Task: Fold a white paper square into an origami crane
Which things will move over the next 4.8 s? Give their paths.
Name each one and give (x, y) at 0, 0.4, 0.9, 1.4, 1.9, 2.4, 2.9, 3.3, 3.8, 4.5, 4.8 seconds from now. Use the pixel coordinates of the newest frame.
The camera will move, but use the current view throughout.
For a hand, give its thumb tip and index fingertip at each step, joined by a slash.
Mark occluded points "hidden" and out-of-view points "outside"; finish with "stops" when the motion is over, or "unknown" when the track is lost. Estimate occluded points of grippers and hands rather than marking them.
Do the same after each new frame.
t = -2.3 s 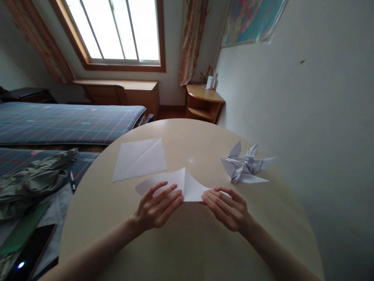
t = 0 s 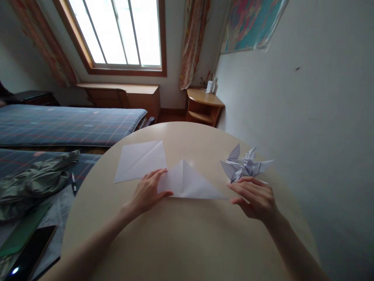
white paper square: (185, 183) (188, 184) (193, 187) (191, 195) (190, 209) (187, 199) (186, 199) (187, 200) (185, 198) (190, 206) (189, 206)
left hand: (171, 190)/(166, 172) (177, 199)/(174, 172) (175, 195)/(171, 171) (166, 229)/(186, 207) (173, 217)/(183, 215) (180, 205)/(186, 201) (181, 217)/(181, 187) (180, 212)/(179, 183) (173, 196)/(178, 190) (169, 180)/(179, 189) (183, 170)/(184, 185)
right hand: (228, 197)/(227, 189) (217, 194)/(208, 182) (220, 186)/(211, 172) (213, 191)/(199, 192) (205, 216)/(195, 204) (201, 216)/(192, 194) (205, 218)/(192, 203) (206, 238)/(191, 202) (212, 203)/(215, 200) (207, 188)/(208, 178) (206, 190)/(206, 179)

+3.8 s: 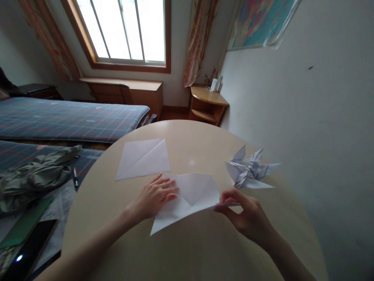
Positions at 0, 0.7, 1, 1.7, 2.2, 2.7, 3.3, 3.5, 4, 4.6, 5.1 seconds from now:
white paper square: (187, 199) (192, 207) (191, 207) (190, 212) (190, 211) (192, 197) (199, 201) (199, 202) (200, 202) (201, 203) (199, 198)
left hand: (175, 196)/(180, 190) (172, 180)/(181, 189) (187, 171)/(186, 185) (199, 209)/(186, 188) (200, 202)/(195, 195) (193, 185)/(190, 182) (189, 190)/(186, 198) (189, 191)/(189, 198) (190, 190)/(189, 199) (190, 191)/(187, 201) (188, 189)/(187, 198)
right hand: (216, 205)/(219, 202) (209, 189)/(211, 179) (208, 192)/(209, 180) (208, 191)/(207, 180) (214, 185)/(217, 171) (200, 187)/(196, 187) (206, 192)/(202, 189) (205, 192)/(202, 189) (205, 192)/(202, 187) (206, 192)/(202, 187) (210, 188)/(207, 190)

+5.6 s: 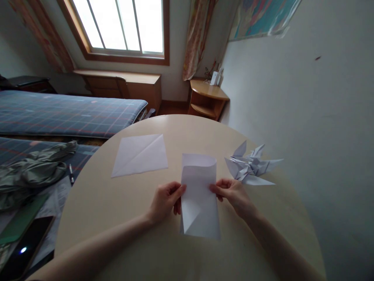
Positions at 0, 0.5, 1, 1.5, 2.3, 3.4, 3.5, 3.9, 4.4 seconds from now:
white paper square: (199, 196) (200, 195) (197, 188) (193, 185) (188, 176) (201, 201) (202, 202) (202, 208) (202, 212)
left hand: (187, 187)/(184, 196) (186, 185)/(183, 195) (183, 183)/(181, 192) (180, 179)/(178, 187) (176, 173)/(176, 179) (189, 189)/(184, 197) (190, 189)/(184, 197) (192, 192)/(186, 201) (191, 194)/(185, 202)
right hand: (209, 186)/(214, 190) (208, 189)/(211, 195) (206, 191)/(204, 196) (206, 193)/(203, 199) (205, 188)/(206, 196) (211, 186)/(215, 190) (211, 186)/(215, 191) (214, 185)/(211, 183) (217, 181)/(219, 183)

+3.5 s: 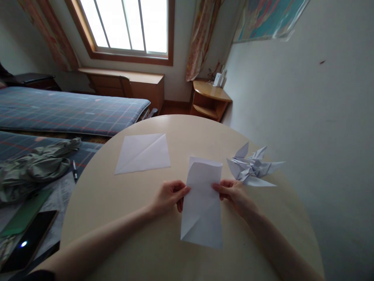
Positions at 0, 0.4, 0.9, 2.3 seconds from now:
white paper square: (203, 201) (204, 207) (203, 211) (201, 213)
right hand: (212, 186)/(216, 191) (216, 184)/(213, 183) (219, 180)/(220, 183) (224, 174)/(226, 184)

